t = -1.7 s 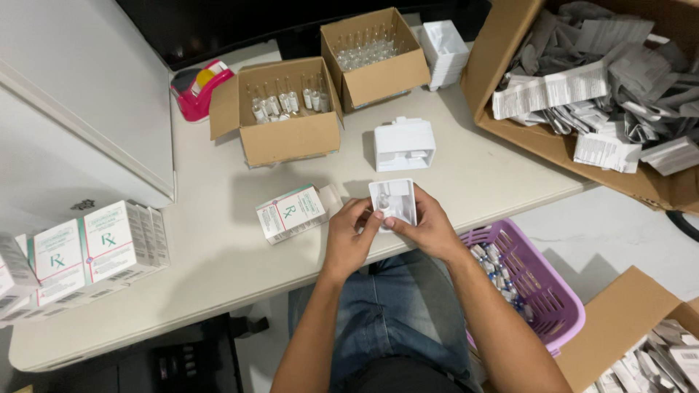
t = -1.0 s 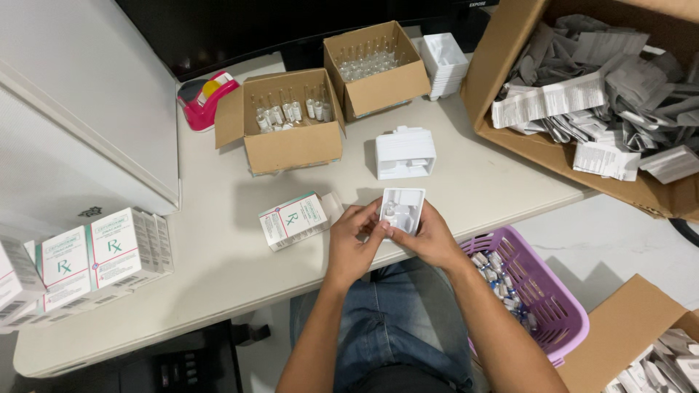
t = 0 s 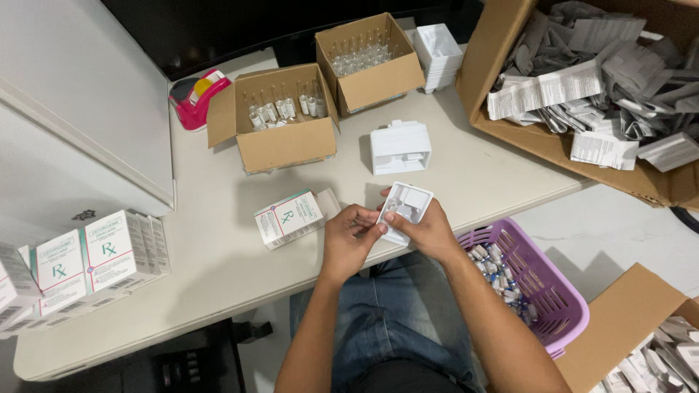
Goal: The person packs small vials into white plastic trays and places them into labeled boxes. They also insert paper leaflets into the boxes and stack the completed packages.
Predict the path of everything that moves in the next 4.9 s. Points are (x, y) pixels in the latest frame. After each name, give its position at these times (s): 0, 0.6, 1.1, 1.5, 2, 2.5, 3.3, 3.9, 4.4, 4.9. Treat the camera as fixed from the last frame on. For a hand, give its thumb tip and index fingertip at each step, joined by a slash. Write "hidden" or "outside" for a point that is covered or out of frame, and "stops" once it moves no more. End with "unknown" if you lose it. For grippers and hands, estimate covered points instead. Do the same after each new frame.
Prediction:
white plastic tray: (403, 212) (404, 211) (398, 213) (381, 199) (374, 201) (375, 196) stops
left hand: (385, 226)/(378, 218) (394, 225)/(374, 234) (393, 233)/(377, 237) (385, 220)/(366, 234) (375, 219)/(357, 238) (487, 294)/(476, 286) (513, 312)/(514, 314) (518, 310)/(520, 315) (512, 309)/(512, 312) (509, 274)/(508, 257)
right hand: (387, 216)/(387, 198) (390, 212)/(385, 201) (388, 216)/(382, 202) (387, 215)/(392, 183) (386, 220)/(395, 187) (502, 279)/(513, 274) (507, 312)/(524, 309) (500, 301)/(513, 302) (496, 296)/(516, 285) (509, 301)/(515, 263)

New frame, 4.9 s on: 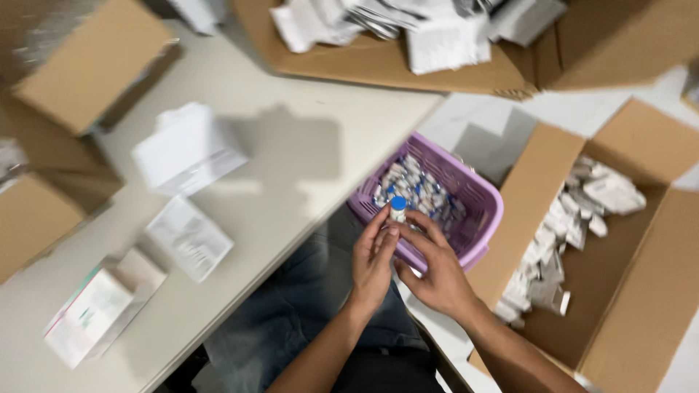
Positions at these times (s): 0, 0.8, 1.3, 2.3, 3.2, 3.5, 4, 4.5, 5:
white plastic tray: (189, 237) (189, 237) (189, 237) (179, 246) (200, 242) (198, 247) (201, 241) (203, 247) (206, 241)
blue-capped vial: (398, 212) (192, 295) (184, 255) (172, 264) (199, 258) (204, 254) (196, 266) (197, 274) (200, 269)
white Rx medicine box: (96, 313) (96, 313) (96, 313) (96, 313) (96, 313) (96, 313) (103, 312) (114, 313) (101, 324)
left hand: (395, 232)/(391, 207) (197, 316)/(180, 285) (188, 283)/(166, 259) (183, 293)/(170, 271) (186, 302)/(167, 271) (171, 323)/(144, 302) (127, 309)/(120, 298) (129, 298)/(129, 296) (141, 337)/(105, 290)
right hand: (400, 266)/(392, 224) (209, 323)/(182, 270) (202, 273)/(192, 248) (203, 287)/(184, 280) (205, 265)/(180, 236) (210, 269)/(194, 238) (206, 259)/(188, 233) (208, 261)/(190, 236) (212, 248)/(194, 225)

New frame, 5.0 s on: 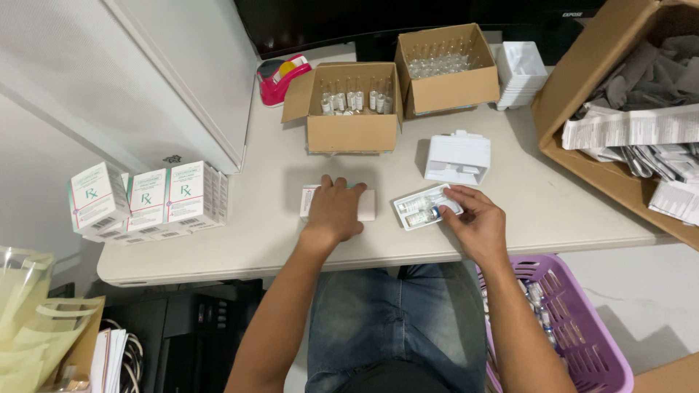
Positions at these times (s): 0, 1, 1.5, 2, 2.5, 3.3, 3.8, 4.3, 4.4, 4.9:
white Rx medicine box: (330, 203) (383, 214) (393, 218) (401, 219) (409, 193) (405, 212) stops
left hand: (357, 225)/(364, 186) (416, 240)/(401, 192) (423, 244)/(408, 197) (424, 240)/(407, 195) (430, 209)/(394, 169) (412, 217)/(384, 205) (390, 211)/(381, 198) (397, 220)/(393, 199) (395, 213)/(392, 199) (394, 214)/(395, 202)
right hand: (442, 210)/(445, 190) (456, 205)/(456, 188) (440, 212)/(443, 186) (452, 211)/(443, 197) (444, 208)/(450, 183) (423, 223)/(433, 201) (427, 215)/(435, 202) (426, 215)/(425, 197) (423, 215)/(424, 199) (426, 215)/(425, 203)

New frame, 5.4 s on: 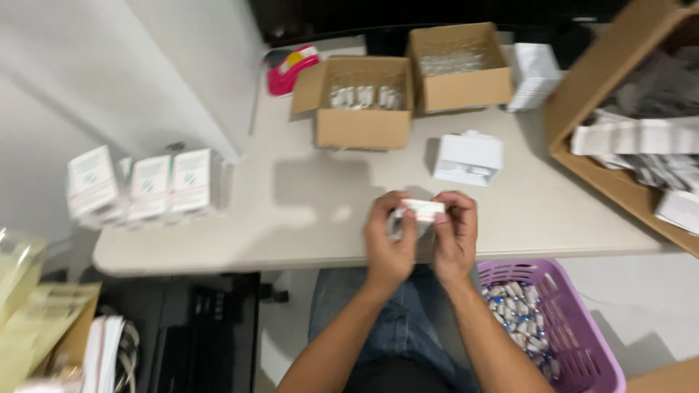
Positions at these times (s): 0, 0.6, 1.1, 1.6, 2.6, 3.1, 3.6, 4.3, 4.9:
white Rx medicine box: (416, 216) (423, 212) (416, 210) (415, 211) (416, 211) (388, 207) (203, 197) (129, 205) hidden
white Rx medicine box: (95, 183) (95, 183) (95, 183) (95, 183) (95, 183) (95, 183) (95, 183) (118, 203) hidden
left hand: (408, 209)/(404, 201) (418, 218)/(399, 186) (424, 222)/(393, 178) (426, 226)/(393, 177) (423, 230)/(392, 181) (400, 246)/(358, 206) (246, 240)/(158, 211) (127, 248)/(94, 230) (334, 235)/(320, 188)
right hand: (434, 216)/(442, 196) (410, 226)/(434, 186) (409, 230)/(430, 182) (411, 232)/(430, 182) (415, 227)/(430, 182) (399, 233)/(418, 202) (239, 239)/(236, 178) (155, 232)/(141, 215) (394, 256)/(398, 227)

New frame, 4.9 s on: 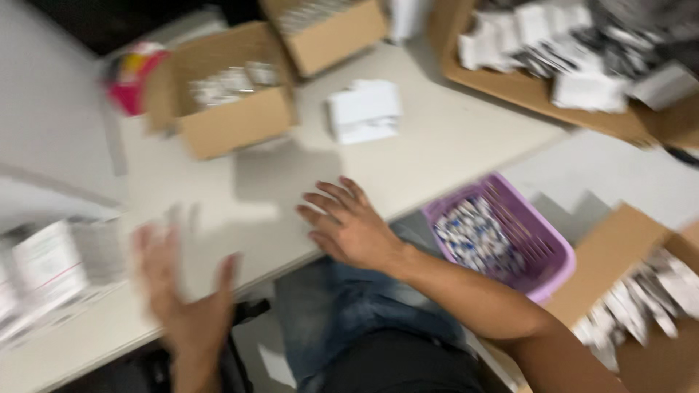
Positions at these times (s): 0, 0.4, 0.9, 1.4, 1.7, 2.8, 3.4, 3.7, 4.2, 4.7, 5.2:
white Rx medicine box: hidden hidden hidden hidden hidden hidden (548, 206) (455, 176) (365, 208) (336, 177) (290, 168)
left hand: (233, 258)/(176, 225) (473, 221)/(477, 201) (492, 250)/(501, 228) (548, 270)/(558, 250) (564, 301)/(570, 286) (534, 293)/(539, 279) (560, 236)/(527, 178) (480, 222)/(434, 149) (375, 260)/(349, 172) (328, 226)/(293, 170) (280, 202)/(229, 171)
right hand: (310, 235)/(297, 206) (433, 217)/(434, 196) (495, 243)/(502, 233) (555, 271)/(570, 262) (534, 305)/(535, 305) (544, 303)/(548, 314) (590, 217)/(570, 219) (491, 226)/(484, 215) (367, 259)/(380, 166) (346, 192)/(361, 111) (349, 144)/(329, 124)

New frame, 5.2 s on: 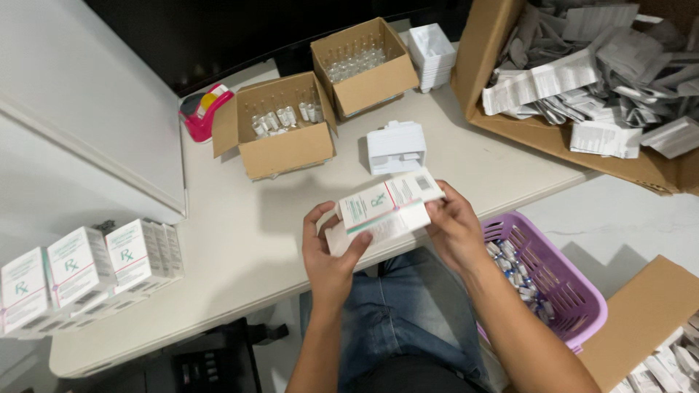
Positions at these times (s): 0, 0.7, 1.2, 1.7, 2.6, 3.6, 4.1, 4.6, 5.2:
white Rx medicine box: (382, 211) (381, 205) (399, 206) (397, 202) (396, 203) (397, 199) (397, 204) (395, 201) (391, 198)
left hand: (371, 234)/(338, 204) (379, 237)/(345, 203) (398, 239)/(387, 216) (395, 238)/(388, 225) (389, 235)/(376, 220) (383, 235)/(381, 229) (387, 237)/(386, 231) (383, 231)/(381, 226) (375, 226)/(363, 211)
right hand: (431, 203)/(417, 185) (427, 184)/(399, 189) (428, 183)/(403, 179) (426, 186)/(402, 179) (427, 185)/(403, 180) (426, 184)/(405, 177) (424, 183)/(402, 181) (425, 183)/(405, 181) (423, 186)/(406, 186)

